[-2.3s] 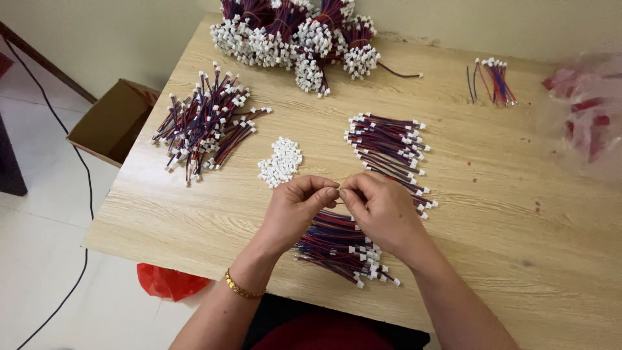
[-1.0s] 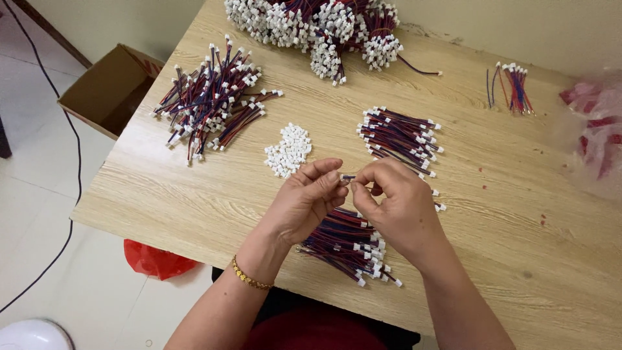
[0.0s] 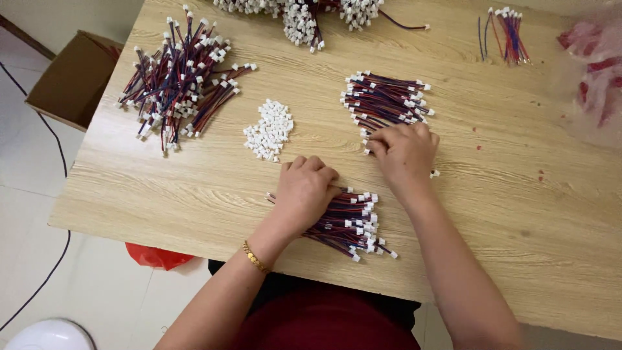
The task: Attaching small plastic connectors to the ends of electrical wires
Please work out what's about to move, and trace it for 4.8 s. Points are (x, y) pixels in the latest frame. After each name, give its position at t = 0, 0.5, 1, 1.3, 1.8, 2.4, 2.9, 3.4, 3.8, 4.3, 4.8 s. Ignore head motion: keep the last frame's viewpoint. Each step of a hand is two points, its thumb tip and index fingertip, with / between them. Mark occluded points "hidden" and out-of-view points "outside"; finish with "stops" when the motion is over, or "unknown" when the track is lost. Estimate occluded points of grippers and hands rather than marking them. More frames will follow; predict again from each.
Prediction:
red and blue wire pair: hidden (336, 187) (347, 169) (351, 166) (344, 166) (336, 161) (337, 162) (337, 165) (335, 159) (333, 163) (331, 165)
left hand: (341, 192)/(334, 179) (334, 187)/(326, 184) (352, 181)/(351, 160) (336, 169)/(344, 171) (322, 169)/(327, 171) (327, 167)/(325, 158) (327, 159)/(328, 158) (325, 160)/(326, 158) (323, 159)/(323, 156) (316, 155)/(325, 161) (318, 158)/(324, 162)
right hand: (370, 145)/(372, 140) (346, 189)/(347, 182) (351, 170)/(353, 166) (370, 165)/(371, 154) (344, 165)/(343, 160) (340, 164)/(338, 163) (333, 163)/(334, 168) (334, 166)/(335, 170) (335, 162)/(340, 150) (337, 163)/(337, 166) (336, 170)/(335, 172)

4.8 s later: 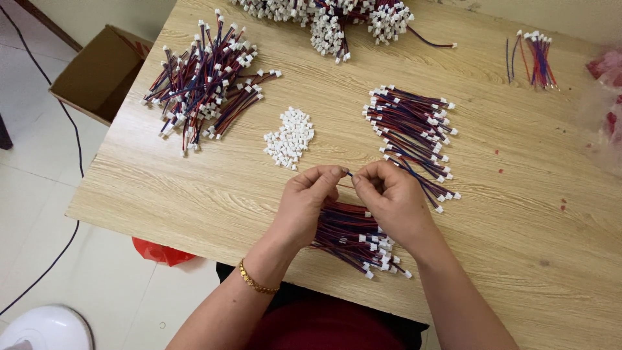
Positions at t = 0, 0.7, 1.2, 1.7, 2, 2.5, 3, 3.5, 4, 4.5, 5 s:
red and blue wire pair: (353, 177) (351, 178) (349, 180) (359, 185) (355, 187) (349, 184) stops
left hand: (341, 170)/(345, 174) (337, 168)/(344, 174) (339, 171)/(342, 176) (283, 163)/(286, 154) (291, 169)/(297, 167) (322, 179)/(323, 174) (332, 184)/(335, 178) (329, 188)/(335, 182) (332, 187)/(337, 182) (338, 186)/(341, 180) (340, 188)/(344, 183)
right hand: (357, 183)/(356, 184) (354, 182)/(353, 183) (352, 186)/(352, 184) (357, 190)/(358, 190) (356, 190)/(357, 189) (351, 187)/(352, 187) (350, 189)/(351, 192) (350, 193)/(350, 193) (347, 191)/(351, 196) (351, 191)/(352, 194) (353, 190)/(354, 194)

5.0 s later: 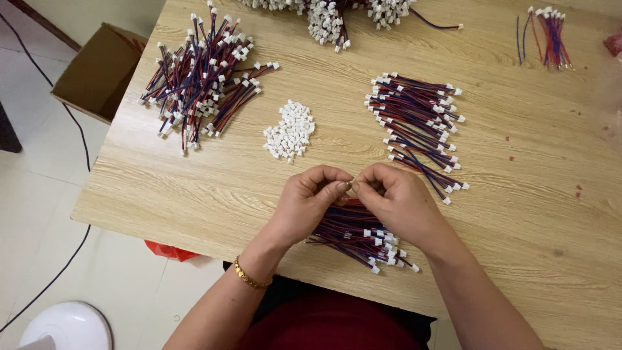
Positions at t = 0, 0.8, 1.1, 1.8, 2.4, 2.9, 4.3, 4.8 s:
red and blue wire pair: (354, 184) (350, 177) (353, 177) (360, 177) (387, 161) hidden hidden hidden
small white plastic connector: (349, 182) (343, 174) (343, 172) (345, 175) (362, 154) hidden hidden hidden
red and blue wire pair: hidden hidden hidden hidden hidden (362, 197) (357, 175) (356, 175)
left hand: (343, 183)/(348, 178) (339, 174)/(343, 170) (339, 171)/(344, 168) (339, 174)/(344, 169) (358, 175)/(356, 154) (362, 197)/(358, 193) (340, 177)/(339, 164) (341, 171)/(343, 172)
right hand: (356, 185)/(357, 189) (354, 175)/(349, 176) (354, 181)/(350, 180) (358, 179)/(360, 181) (372, 160)/(373, 158) (374, 199)/(374, 187) (363, 178)/(362, 177) (362, 178)/(359, 184)

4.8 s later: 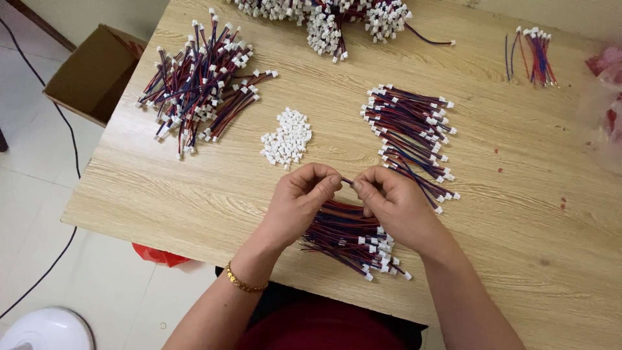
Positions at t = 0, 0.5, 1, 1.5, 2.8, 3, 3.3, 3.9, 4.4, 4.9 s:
red and blue wire pair: (352, 183) (337, 198) (343, 191) (355, 187) (347, 187) stops
left hand: (337, 179)/(339, 179) (329, 193)/(329, 193) (323, 181)/(330, 180) (305, 151)/(305, 147) (336, 181)/(341, 182) (337, 179)/(341, 181) (338, 184)/(339, 186) (327, 174)/(332, 173) (328, 177)/(334, 176) (330, 179)/(335, 178)
right hand: (358, 186)/(354, 192) (342, 199)/(338, 196) (344, 193)/(341, 194) (355, 186)/(354, 189) (348, 190)/(350, 188) (349, 188)/(350, 186) (348, 192)/(351, 189) (352, 186)/(352, 188) (350, 185)/(351, 188) (351, 188)/(353, 192)

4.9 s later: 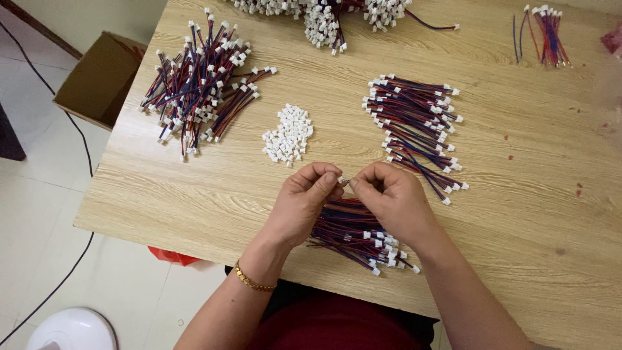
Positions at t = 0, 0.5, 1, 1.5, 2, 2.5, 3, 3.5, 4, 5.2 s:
red and blue wire pair: (352, 182) (353, 183) (353, 182) (352, 182) (353, 182) (351, 183) (349, 183) (352, 179) (357, 176) (410, 156)
small white plastic connector: (341, 180) (342, 182) (345, 180) (346, 181) (342, 178) (342, 181) (345, 181) (343, 175) (346, 176) (384, 145)
left hand: (333, 175)/(338, 174) (335, 176)/(340, 174) (339, 179)/(342, 180) (341, 177)/(345, 181) (333, 173)/(338, 172) (333, 176)/(339, 174) (341, 178)/(345, 178) (338, 169)/(343, 168) (339, 170)/(344, 170) (365, 193)/(360, 174)
right hand: (355, 184)/(356, 188) (357, 183)/(357, 188) (357, 182)/(357, 185) (356, 182)/(355, 184) (357, 183)/(357, 185) (353, 184)/(356, 187) (348, 184)/(351, 187) (353, 185)/(351, 184) (356, 176)/(360, 179) (392, 155)/(395, 151)

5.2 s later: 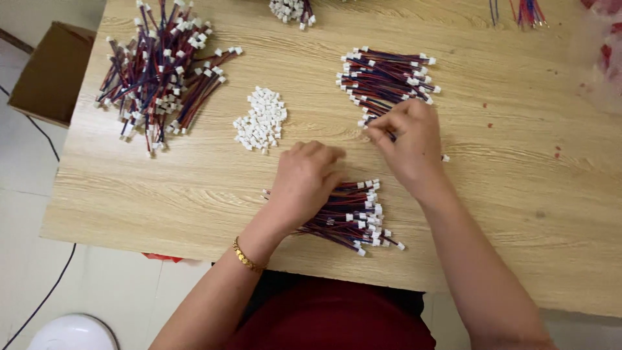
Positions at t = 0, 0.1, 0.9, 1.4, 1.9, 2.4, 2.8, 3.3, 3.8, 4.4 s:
small white plastic connector: (362, 123) (370, 137) hidden hidden hidden hidden hidden hidden hidden hidden
red and blue wire pair: hidden hidden (351, 168) (356, 160) (353, 154) (336, 172) (344, 156) (340, 160) stops
left hand: (345, 175)/(339, 156) (342, 189)/(336, 177) (345, 173)/(353, 171) (317, 165)/(323, 169) (315, 157)/(319, 164) (327, 173)/(324, 176) (311, 152)/(321, 149) (330, 162)/(331, 160) (333, 161)/(331, 157) (326, 157)/(327, 158)
right hand: (370, 133)/(373, 128) (378, 132)/(384, 125) (362, 166)/(356, 153) (396, 147)/(396, 132) (392, 153)/(392, 134) (339, 175)/(337, 174) (345, 159)/(344, 161) (341, 166)/(339, 168) stops

